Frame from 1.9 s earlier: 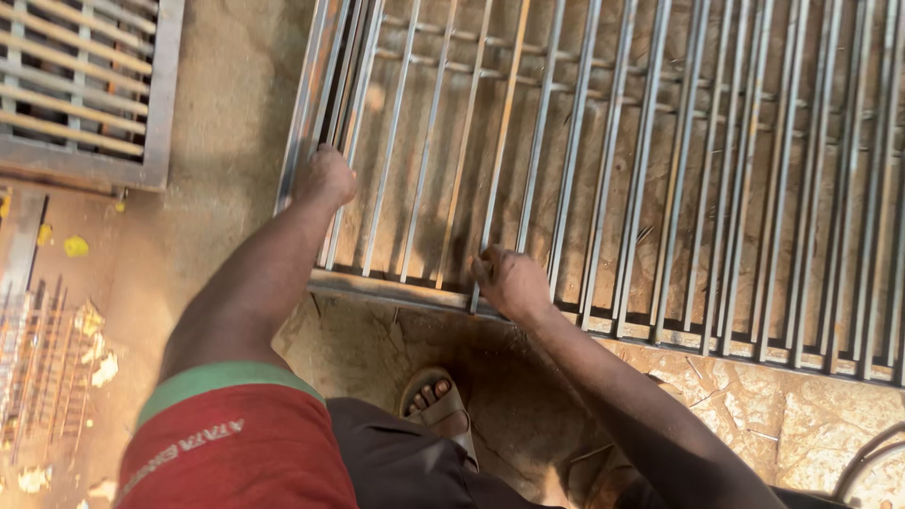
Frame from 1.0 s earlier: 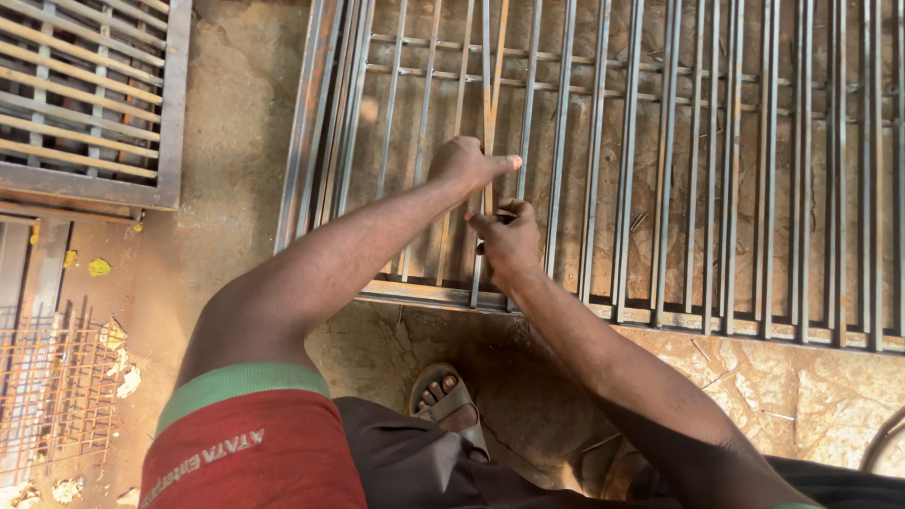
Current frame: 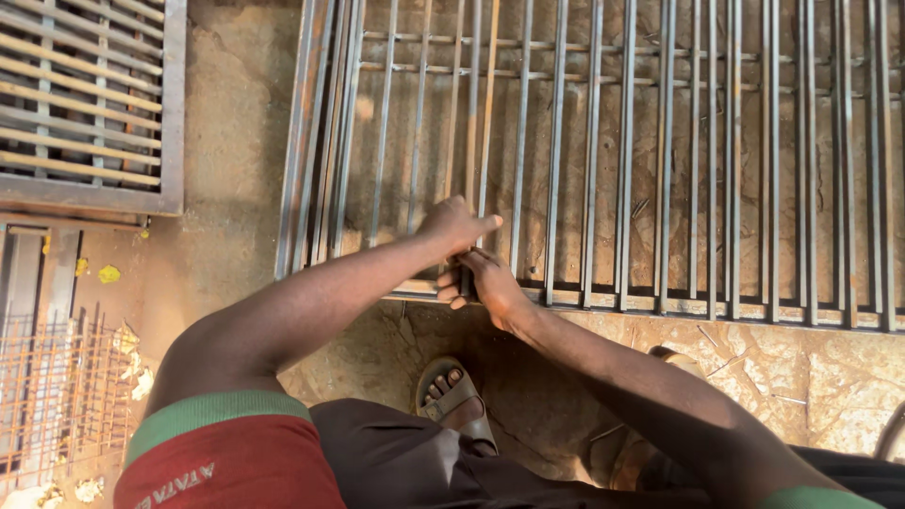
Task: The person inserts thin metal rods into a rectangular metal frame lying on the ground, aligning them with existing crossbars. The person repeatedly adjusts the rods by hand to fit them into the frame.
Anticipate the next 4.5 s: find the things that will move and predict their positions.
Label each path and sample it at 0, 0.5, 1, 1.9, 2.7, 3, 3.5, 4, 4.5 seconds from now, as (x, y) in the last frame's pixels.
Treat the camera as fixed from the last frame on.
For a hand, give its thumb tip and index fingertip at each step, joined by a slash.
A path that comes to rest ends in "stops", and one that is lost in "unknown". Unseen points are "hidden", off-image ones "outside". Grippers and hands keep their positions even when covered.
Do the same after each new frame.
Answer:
thin rust-streaked steel rod: (471, 134) (467, 131) (456, 128) (439, 197) (446, 142) stops
thin silver steel rod: hidden hidden hidden hidden hidden hidden (342, 152) (336, 172) (336, 170)
left hand: (499, 221)/(467, 224) (477, 236)/(458, 235) (469, 231)/(454, 233) (447, 242)/(437, 232) (317, 177)/(306, 159) (327, 181)/(319, 164) (327, 193)/(323, 190) (332, 236)/(333, 238) (322, 239)/(323, 242)
right hand: (466, 252)/(451, 263) (453, 264)/(451, 276) (447, 268)/(446, 279) (459, 247)/(466, 263) (458, 246)/(468, 265) (461, 248)/(467, 260) (458, 249)/(472, 264) (439, 246)/(453, 260) (438, 250)/(453, 263)

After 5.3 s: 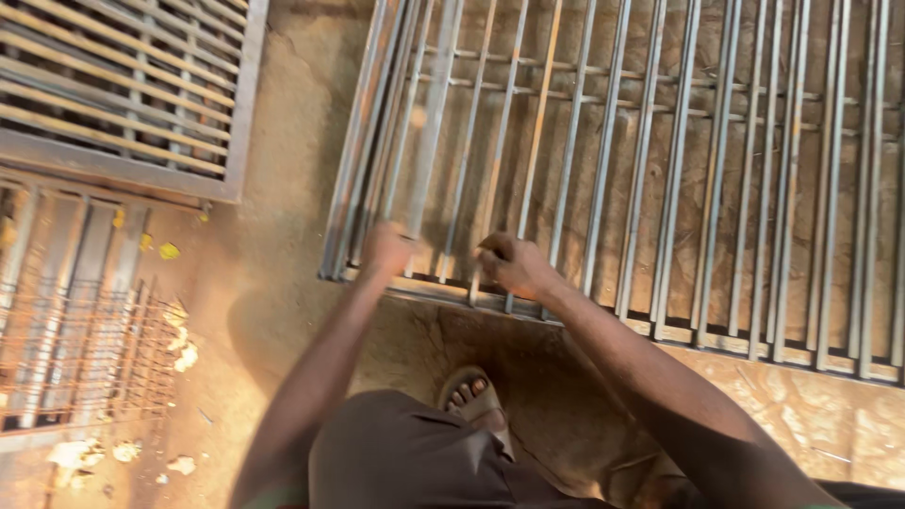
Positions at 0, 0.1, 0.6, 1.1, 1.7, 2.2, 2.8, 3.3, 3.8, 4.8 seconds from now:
thin silver steel rod: (431, 127) (470, 126) (533, 153) (526, 160) (484, 165) (480, 167) (471, 180) (454, 212) (467, 212) (482, 169)
left hand: (423, 241)/(407, 233) (466, 255)/(456, 250) (538, 307)/(539, 308) (511, 315)/(511, 309) (478, 290)/(467, 276) (479, 296)/(463, 291) (453, 294)/(457, 280) (451, 282)/(443, 277) (459, 259)/(458, 265) (370, 210)/(358, 201)
right hand: (475, 246)/(481, 245) (483, 226)/(486, 225) (535, 212)/(529, 228) (506, 229)/(509, 238) (463, 251)/(490, 217) (467, 253)/(482, 244) (466, 246)/(467, 251) (494, 211)/(493, 210) (507, 199)/(507, 201) (527, 209)/(525, 212)

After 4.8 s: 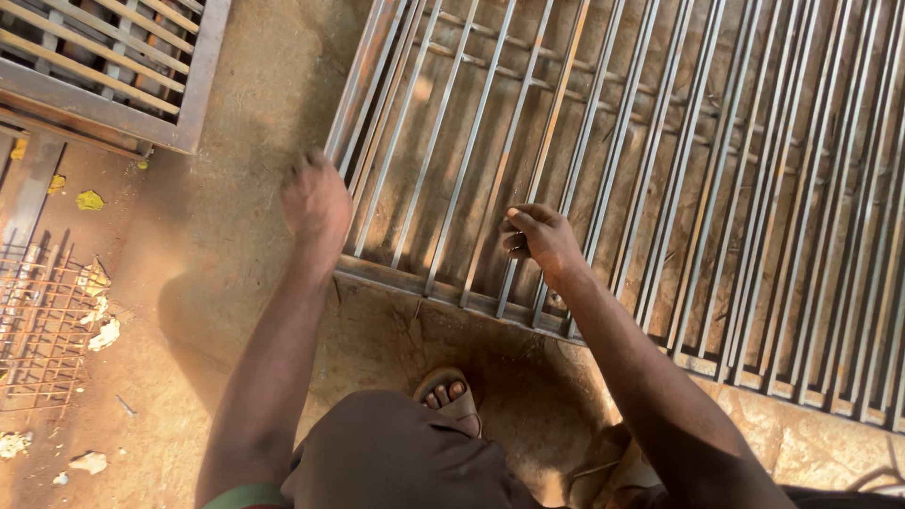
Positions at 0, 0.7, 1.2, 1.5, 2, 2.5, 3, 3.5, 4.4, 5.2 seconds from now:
thin lightly rusted steel rod: (379, 120) (380, 132) (418, 130) (483, 135) (439, 133) (436, 151) (424, 162) (431, 151) stops
thin grey steel rod: hidden hidden (375, 141) (375, 141) (375, 141) (375, 141) (375, 141) (354, 157) (430, 138) (398, 139)
left hand: (328, 174)/(314, 161) (370, 204)/(369, 196) (407, 192)/(410, 190) (474, 213)/(468, 208) (416, 229)/(403, 216) (417, 229)/(406, 227) (415, 230)/(412, 238) (362, 192)/(363, 199) (413, 174)/(426, 191) (378, 195)/(362, 197)
right hand: (512, 208)/(507, 210) (522, 217)/(518, 215) (520, 223)/(513, 228) (509, 227)/(500, 232) (501, 233)/(495, 238) (501, 236)/(495, 241) (493, 232)/(488, 234) (499, 228)/(493, 231) (518, 230)/(513, 231) (512, 230)/(506, 232)

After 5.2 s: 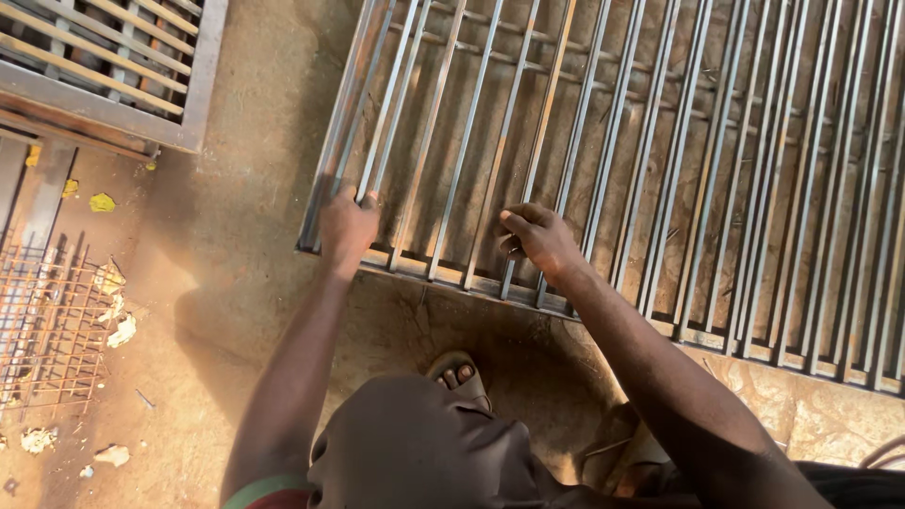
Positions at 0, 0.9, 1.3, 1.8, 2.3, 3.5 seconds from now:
thin grey steel rod: (390, 130) (386, 149) (383, 132) stops
thin blue-grey steel rod: (352, 122) (352, 122) (350, 127) (344, 122) (342, 100) (306, 94)
left hand: (373, 189)/(358, 193) (385, 202)/(374, 208) (344, 158)/(330, 157) (340, 156)/(339, 158) (335, 117)/(329, 133) (254, 195)/(239, 196)
right hand: (507, 214)/(502, 217) (504, 219)/(497, 224) (506, 215)/(500, 219) (521, 208)/(513, 213) (523, 206)/(518, 208) (540, 178)/(525, 174)

